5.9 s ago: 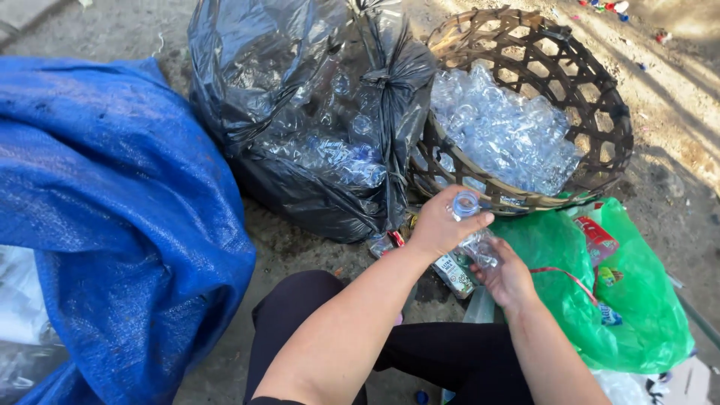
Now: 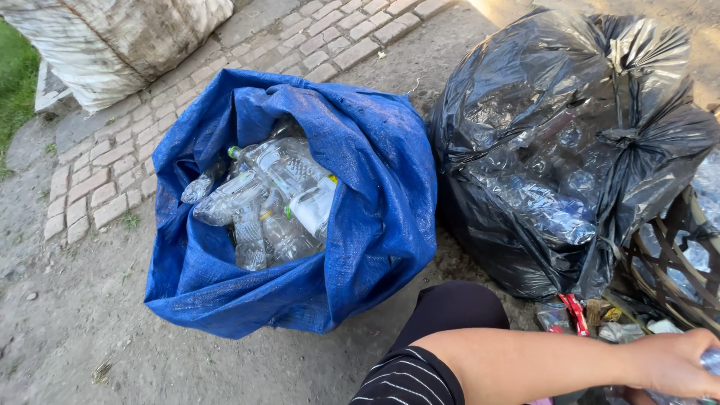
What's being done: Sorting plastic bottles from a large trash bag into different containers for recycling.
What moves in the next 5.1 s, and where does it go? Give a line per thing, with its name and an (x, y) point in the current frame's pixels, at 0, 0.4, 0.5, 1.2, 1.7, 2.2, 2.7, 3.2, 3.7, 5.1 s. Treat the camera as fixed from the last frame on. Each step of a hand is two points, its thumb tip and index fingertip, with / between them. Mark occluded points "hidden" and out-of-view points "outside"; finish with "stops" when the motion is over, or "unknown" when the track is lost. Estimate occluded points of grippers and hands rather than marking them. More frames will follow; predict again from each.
clear plastic bottle: (698, 380) (681, 367) (677, 364) (653, 345) (639, 354) (650, 358) (633, 376) outside hidden hidden
clear plastic bottle: (551, 214) (551, 214) (551, 214) (551, 214) (551, 214) (551, 214) (551, 214) (551, 214) (561, 184) (714, 366)
left hand: (718, 394)/(712, 358) (698, 369)/(712, 364) (703, 372)/(702, 358) (711, 354)/(674, 327) (690, 318)/(678, 335) (719, 361)/(682, 350) (715, 335)/(674, 341) (664, 281)/(645, 284) (653, 291)/(634, 300) (681, 328)/(656, 311)

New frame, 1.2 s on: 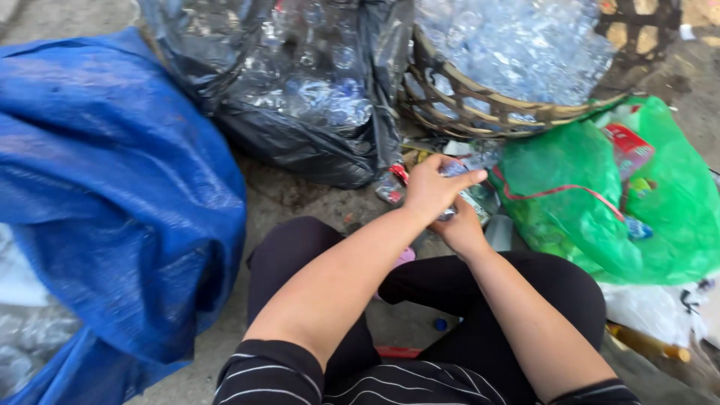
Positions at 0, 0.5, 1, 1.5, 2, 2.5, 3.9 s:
clear plastic bottle: (452, 189) (447, 201) (453, 201) (449, 221) (559, 21) hidden hidden
clear plastic bottle: (330, 104) (330, 104) (330, 104) (330, 104) (330, 104) (334, 81) (485, 191)
left hand: (481, 179)/(458, 169) (462, 158)/(461, 174) (486, 183)/(466, 185) (478, 164)/(462, 179) (442, 133)/(434, 140) (440, 144)/(433, 157) (462, 167)/(445, 161)
right hand: (421, 222)/(436, 202) (422, 223)/(431, 208) (423, 227)/(427, 215) (430, 226)/(433, 216) (541, 24)/(562, 28) (368, 120)/(372, 88) (523, 186)/(504, 190)

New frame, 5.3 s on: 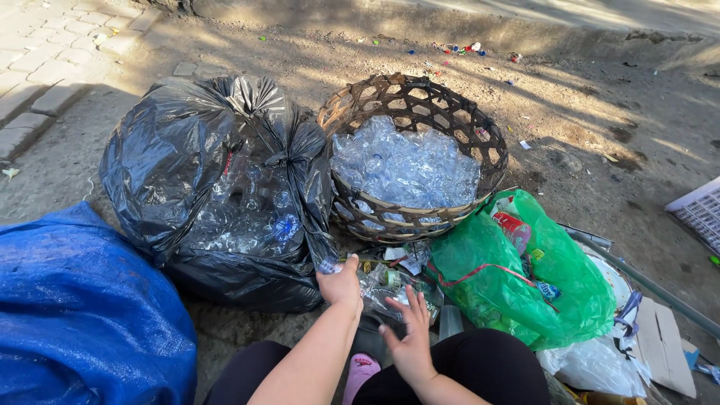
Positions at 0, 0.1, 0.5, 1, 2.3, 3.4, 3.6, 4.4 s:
clear plastic bottle: (377, 288) (376, 290) (379, 301) (381, 302) (379, 295) (389, 303) (392, 304) (378, 301)
left hand: (351, 258)/(334, 264) (352, 261)/(335, 268) (362, 277)/(359, 291) (372, 282)/(372, 291) (385, 282)/(373, 280) (393, 290)/(389, 282) (394, 291)/(389, 282) (392, 290)/(363, 276)
right hand: (383, 330)/(387, 302) (376, 336)/(383, 297) (380, 334)/(393, 278) (371, 327)/(402, 279) (383, 327)/(382, 301) (381, 334)/(379, 323) (381, 337)/(378, 325) (367, 325)/(377, 307)

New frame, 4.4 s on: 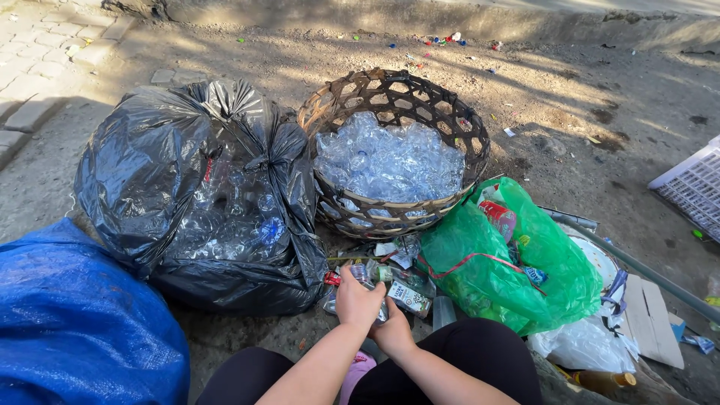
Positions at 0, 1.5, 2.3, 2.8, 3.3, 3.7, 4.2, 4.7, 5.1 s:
clear plastic bottle: (370, 297) (379, 302) (383, 302) (378, 309) (366, 300) (374, 301) (393, 291) (433, 156) hidden
left hand: (385, 285)/(355, 273) (382, 282)/(374, 265) (393, 288)/(379, 270) (382, 288)/(371, 270) (374, 271)/(358, 279) (374, 271)/(368, 276) (378, 261)/(362, 264) (380, 250)/(372, 253) (288, 220)/(281, 217)
right hand: (362, 321)/(371, 302) (390, 291)/(375, 304) (401, 290)/(380, 292) (395, 292)/(382, 297) (383, 287)/(378, 305) (392, 294)/(381, 299) (406, 273)/(397, 285) (450, 153)/(442, 159) (309, 224)/(306, 216)

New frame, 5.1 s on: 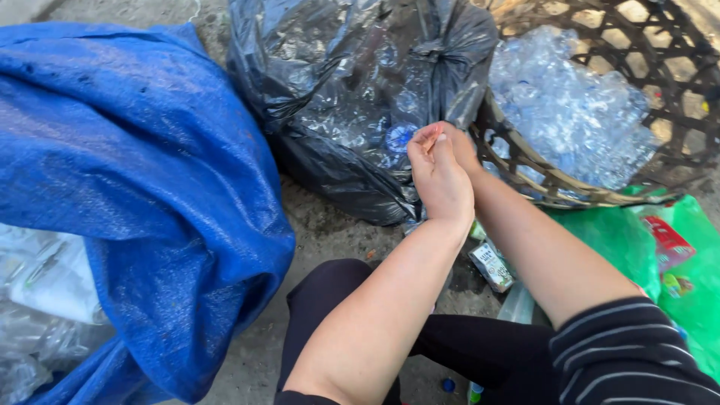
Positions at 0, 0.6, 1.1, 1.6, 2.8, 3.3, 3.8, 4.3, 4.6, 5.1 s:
clear plastic bottle: hidden (344, 135) (344, 137) (466, 157) (527, 284) (534, 290) (497, 220) (509, 225) (515, 241) (516, 254)
left hand: (445, 139)/(438, 131) (424, 114)/(418, 106) (429, 119)/(423, 112) (452, 105)/(397, 118) (553, 304)/(522, 293) (575, 316)/(527, 281) (532, 200)/(475, 200) (512, 191)/(479, 186) (539, 230)/(516, 215) (552, 265)/(537, 243)
right hand: (434, 145)/(434, 134) (339, 136)/(349, 118) (342, 146)/(362, 122) (471, 200)/(507, 165) (573, 247)/(564, 247) (568, 251)/(561, 252) (519, 276)/(541, 234) (549, 251)/(559, 235) (551, 245)/(535, 236) (516, 252)/(506, 247)

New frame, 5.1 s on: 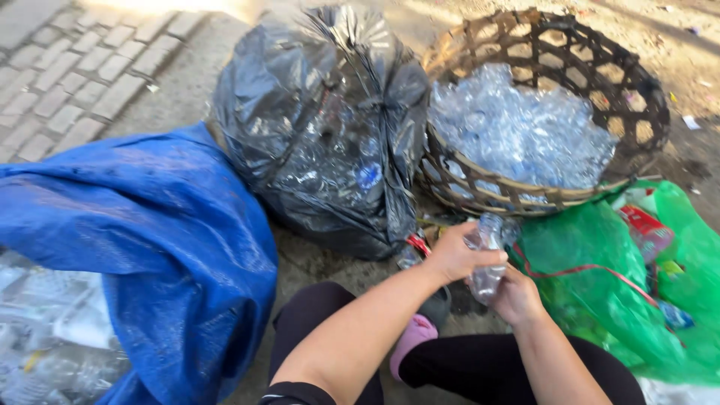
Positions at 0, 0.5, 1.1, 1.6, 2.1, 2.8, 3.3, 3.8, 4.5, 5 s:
clear plastic bottle: (487, 259) (467, 255) (467, 256) (474, 254) (469, 261) (464, 257) (463, 255) (461, 261) (534, 178) (510, 131)
left hand: (506, 258)/(491, 242) (465, 228)/(459, 232) (474, 236)/(461, 236) (479, 241)/(477, 234) (474, 237)/(458, 243) (470, 234)/(463, 231) (471, 222)/(463, 228) (468, 225)/(464, 230) (477, 210)/(467, 211) (476, 205)/(470, 201)
right hand: (497, 260)/(486, 257) (471, 274)/(483, 248) (458, 287)/(474, 265) (464, 289)/(469, 268) (462, 295)/(469, 268) (447, 289)/(467, 270) (446, 273)/(465, 257) (476, 256)/(463, 262) (568, 179)/(551, 184) (503, 160)/(506, 154)

